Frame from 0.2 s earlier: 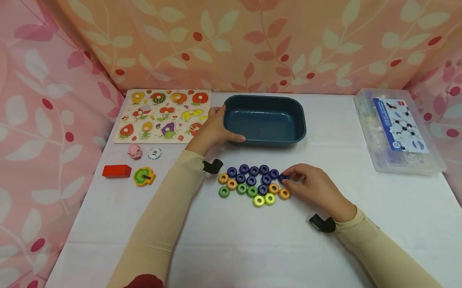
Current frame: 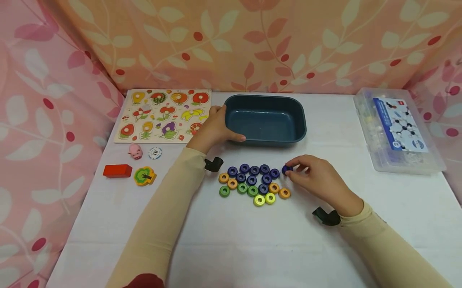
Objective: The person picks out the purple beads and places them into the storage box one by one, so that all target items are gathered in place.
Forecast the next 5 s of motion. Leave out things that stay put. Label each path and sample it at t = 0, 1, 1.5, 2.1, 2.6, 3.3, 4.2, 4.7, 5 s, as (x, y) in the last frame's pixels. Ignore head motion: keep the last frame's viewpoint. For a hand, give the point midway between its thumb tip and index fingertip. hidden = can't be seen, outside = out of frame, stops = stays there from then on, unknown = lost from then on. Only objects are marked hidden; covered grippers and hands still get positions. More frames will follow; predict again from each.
purple ring bead: (287, 170) (239, 111) (237, 115) stops
purple ring bead: (274, 174) (274, 174) (274, 174) (275, 164) (254, 103) (248, 115) stops
purple ring bead: (264, 169) (264, 169) (264, 169) (264, 169) (264, 169) (264, 169) (264, 166) (268, 107) (261, 106)
right hand: (286, 170) (241, 108) (272, 155) (273, 164) (251, 103) (259, 119) (262, 168) (264, 109) (259, 104)

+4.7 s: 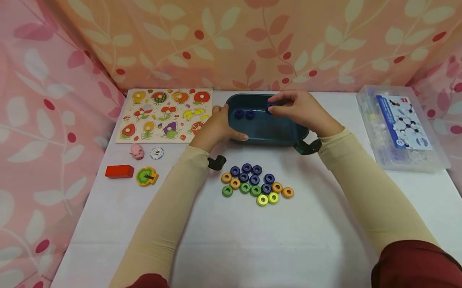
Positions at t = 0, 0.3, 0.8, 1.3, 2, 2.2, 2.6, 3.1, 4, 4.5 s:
purple ring bead: (271, 106) (263, 105) (261, 115) stops
purple ring bead: (269, 178) (269, 178) (269, 178) (269, 177) (281, 111) (279, 102) (273, 108) (274, 112) stops
purple ring bead: (257, 170) (257, 170) (257, 170) (257, 170) (257, 170) (257, 170) (257, 170) (257, 170) (268, 144) (285, 108)
right hand: (267, 108) (261, 103) (271, 124) (267, 179) (277, 112) (275, 102) (271, 107) (269, 137) (267, 145) (282, 107)

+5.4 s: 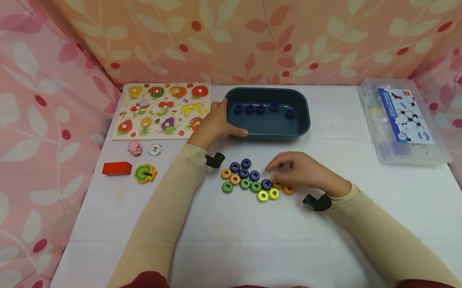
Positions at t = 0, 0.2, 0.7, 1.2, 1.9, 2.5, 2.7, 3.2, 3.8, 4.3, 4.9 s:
purple ring bead: (266, 184) (266, 184) (265, 176) (275, 121) (271, 112) stops
purple ring bead: (246, 163) (246, 163) (246, 163) (246, 163) (246, 163) (246, 163) (246, 163) (248, 163) (260, 111) (257, 117) (260, 116)
right hand: (269, 174) (267, 184) (263, 178) (271, 123) (269, 109) (248, 162) (244, 164) (246, 163) (258, 110) (259, 109) (254, 173)

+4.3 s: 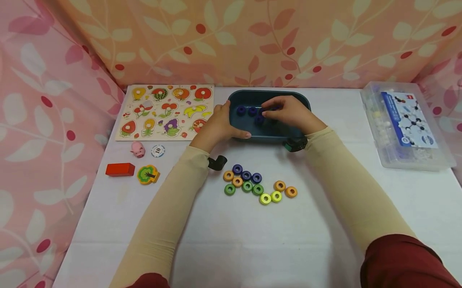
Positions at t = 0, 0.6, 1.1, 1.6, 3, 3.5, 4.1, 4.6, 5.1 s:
purple ring bead: (256, 178) (257, 177) (260, 168) (256, 115) (253, 118) stops
purple ring bead: (246, 175) (246, 175) (246, 175) (246, 175) (246, 172) (255, 124) (243, 118) stops
right hand: (262, 111) (257, 175) (259, 167) (255, 115) (245, 174) (252, 127) (243, 112) (243, 153) (234, 172)

